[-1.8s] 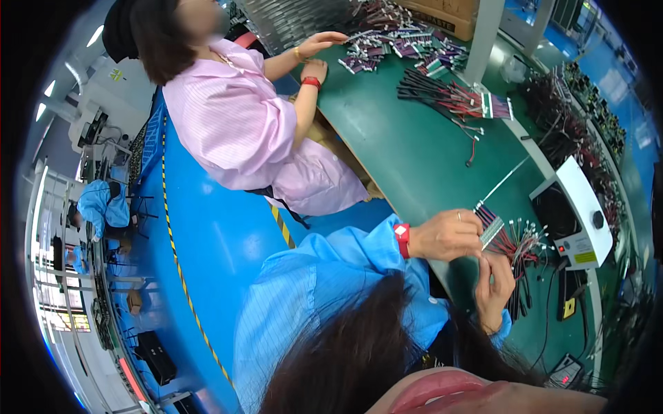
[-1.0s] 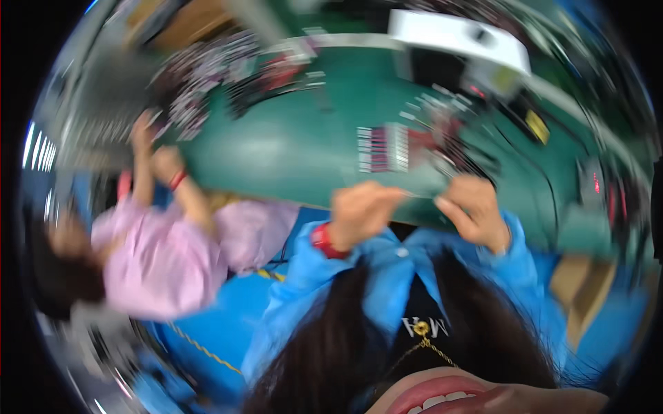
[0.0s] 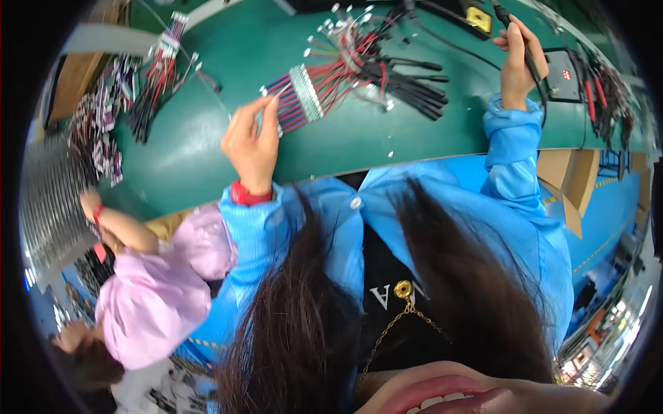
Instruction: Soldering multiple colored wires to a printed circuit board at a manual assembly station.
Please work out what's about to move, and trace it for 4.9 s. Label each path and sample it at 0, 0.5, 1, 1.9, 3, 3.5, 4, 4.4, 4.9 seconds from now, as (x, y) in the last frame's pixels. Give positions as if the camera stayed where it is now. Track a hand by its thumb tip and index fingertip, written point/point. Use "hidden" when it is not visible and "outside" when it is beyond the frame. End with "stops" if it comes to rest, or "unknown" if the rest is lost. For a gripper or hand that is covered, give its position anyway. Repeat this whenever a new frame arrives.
black soldering iron: (516, 37) (320, 97) (310, 82) (305, 80) (301, 84) stops
thin silver solder wire: (207, 85) (227, 89) (230, 91) (233, 92) (235, 89) stops
left hand: (272, 110)/(266, 106) (291, 92)/(287, 89) (291, 88)/(286, 87) (293, 85)/(289, 85) stops
right hand: (507, 29)/(503, 19) (370, 105)/(369, 80) (351, 79)/(347, 68) stops

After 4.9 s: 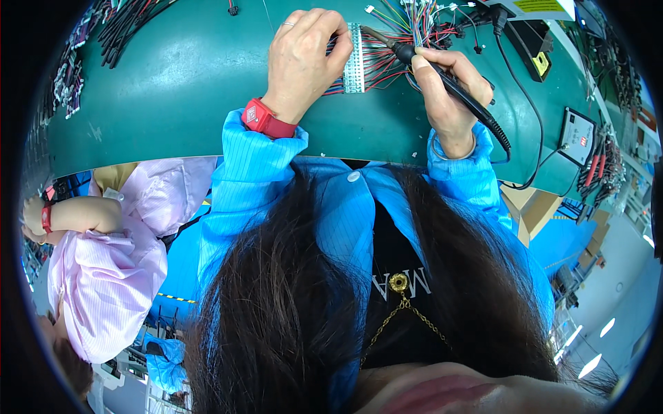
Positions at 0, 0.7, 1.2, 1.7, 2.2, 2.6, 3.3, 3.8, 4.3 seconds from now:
black soldering iron: (429, 68) (429, 75) (432, 78) (461, 75) (417, 102) (416, 89) (412, 85) (411, 120) (424, 126)
thin silver solder wire: (268, 17) (270, 15) (275, 14) outside (261, 4) (259, 5) (255, 1) outside (239, 2)
left hand: (341, 35)/(341, 32) (347, 35)/(345, 35) (349, 38)/(348, 37) (343, 43)/(342, 41) (339, 46)/(338, 44) (339, 43)/(337, 42) (335, 40)/(333, 40) (323, 47)/(321, 47) (359, 95)/(359, 87)
right hand: (419, 62)/(420, 51) (418, 69)/(420, 58) (421, 72)/(422, 61) (455, 88)/(462, 71) (404, 96)/(411, 83) (405, 83)/(410, 72) (401, 81)/(404, 68) (394, 104)/(401, 95) (379, 93)/(379, 79)

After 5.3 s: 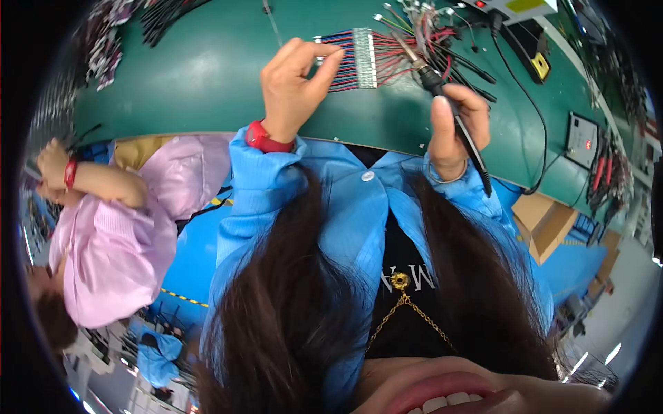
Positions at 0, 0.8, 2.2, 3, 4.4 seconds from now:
black soldering iron: (439, 93) (434, 99) (460, 128) hidden (426, 109)
thin silver solder wire: (273, 25) (312, 18) (339, 39) hidden (309, 35)
left hand: (338, 62)/(337, 56) (362, 54)/(362, 49) (390, 76)/(389, 74) unknown
right hand: (440, 102)/(450, 84) (421, 94)/(428, 88) (450, 122)/(453, 116) unknown

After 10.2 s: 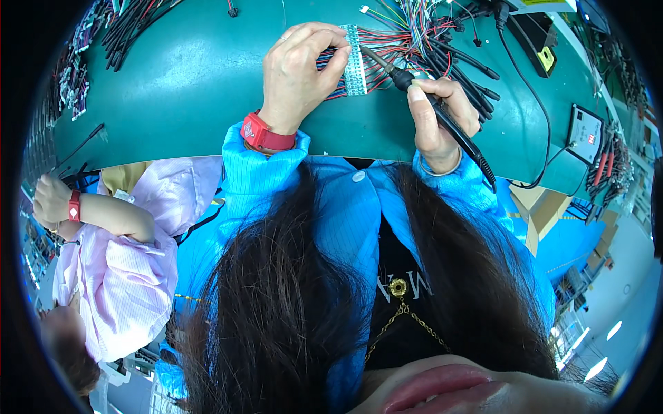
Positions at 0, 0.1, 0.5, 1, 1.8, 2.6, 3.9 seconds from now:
black soldering iron: (426, 97) (426, 97) (427, 98) (426, 98) (425, 98) (384, 99) (419, 115)
thin silver solder wire: (285, 16) (284, 15) (283, 14) (283, 15) (282, 14) (270, 29) (260, 17)
left hand: (342, 47)/(342, 44) (343, 47)/(343, 44) (343, 46)/(343, 45) (343, 47)/(341, 47) (344, 47)/(343, 46) (343, 95)/(343, 89) (334, 55)/(335, 53)
right hand: (411, 94)/(415, 88) (412, 94)/(416, 88) (413, 94)/(417, 87) (413, 93)/(416, 88) (412, 95)/(415, 89) (359, 108)/(365, 89) (406, 108)/(411, 99)

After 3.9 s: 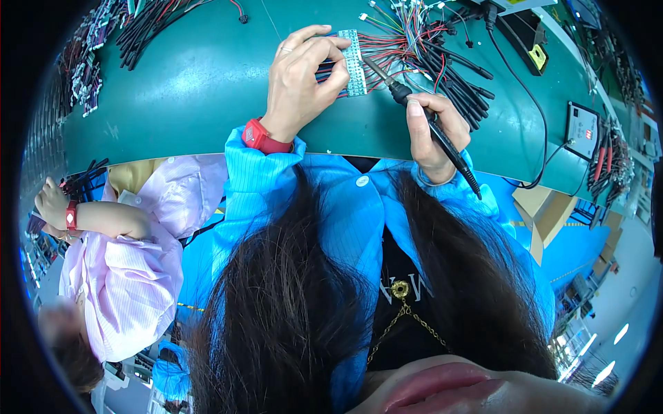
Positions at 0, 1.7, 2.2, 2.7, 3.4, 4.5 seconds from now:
thin silver solder wire: (272, 23) (267, 26) (267, 30) (264, 35) (276, 27) (275, 23)
left hand: (341, 60)/(342, 58) (347, 61)/(349, 61) (353, 67)/(355, 65) (353, 68)/(354, 65) (348, 62)/(349, 62) (348, 60)/(349, 59)

